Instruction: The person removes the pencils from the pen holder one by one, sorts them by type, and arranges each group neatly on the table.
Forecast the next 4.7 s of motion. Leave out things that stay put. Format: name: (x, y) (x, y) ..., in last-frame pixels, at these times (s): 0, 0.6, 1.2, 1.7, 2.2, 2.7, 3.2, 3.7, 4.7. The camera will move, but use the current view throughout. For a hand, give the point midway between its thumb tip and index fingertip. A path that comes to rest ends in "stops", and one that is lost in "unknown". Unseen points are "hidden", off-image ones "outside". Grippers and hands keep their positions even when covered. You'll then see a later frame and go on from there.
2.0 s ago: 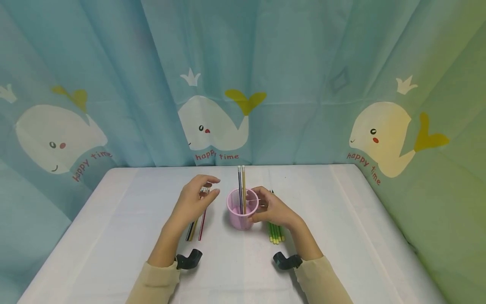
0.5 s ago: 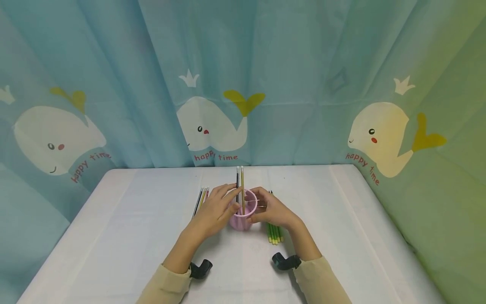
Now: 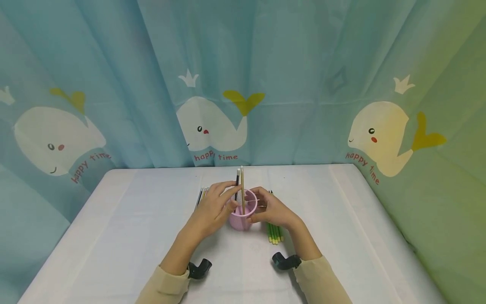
dark blue striped pencil: (236, 191) (233, 185) (228, 182) (222, 184) (214, 188) (199, 185) (186, 188) (187, 196) (187, 207)
left hand: (239, 195) (234, 191) (222, 182) (222, 183) (215, 183) (198, 177) (186, 175) (188, 183) (191, 195)

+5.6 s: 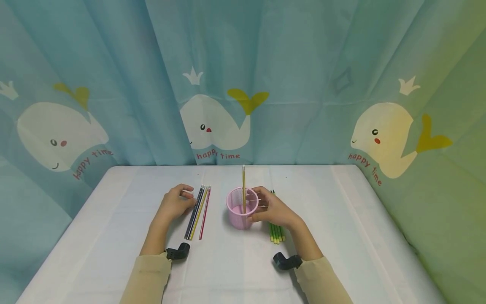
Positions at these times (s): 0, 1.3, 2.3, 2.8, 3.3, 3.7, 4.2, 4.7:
yellow striped pencil: (245, 188) (245, 188) (245, 188) (243, 190) (242, 192) (238, 187) (234, 180) (229, 177)
left hand: (193, 195) (225, 184) (249, 202) (249, 201) (249, 199) (246, 196) (242, 192) (233, 185)

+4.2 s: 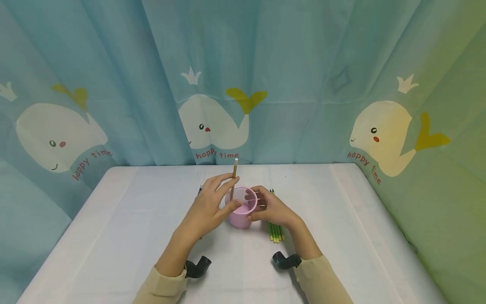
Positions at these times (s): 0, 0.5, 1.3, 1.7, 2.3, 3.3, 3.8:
yellow striped pencil: (233, 180) (227, 177) (215, 174) (205, 183) (196, 185) (186, 197) (186, 208)
left hand: (240, 192) (232, 185) (217, 179) (208, 179) (196, 173) (191, 185) (190, 192)

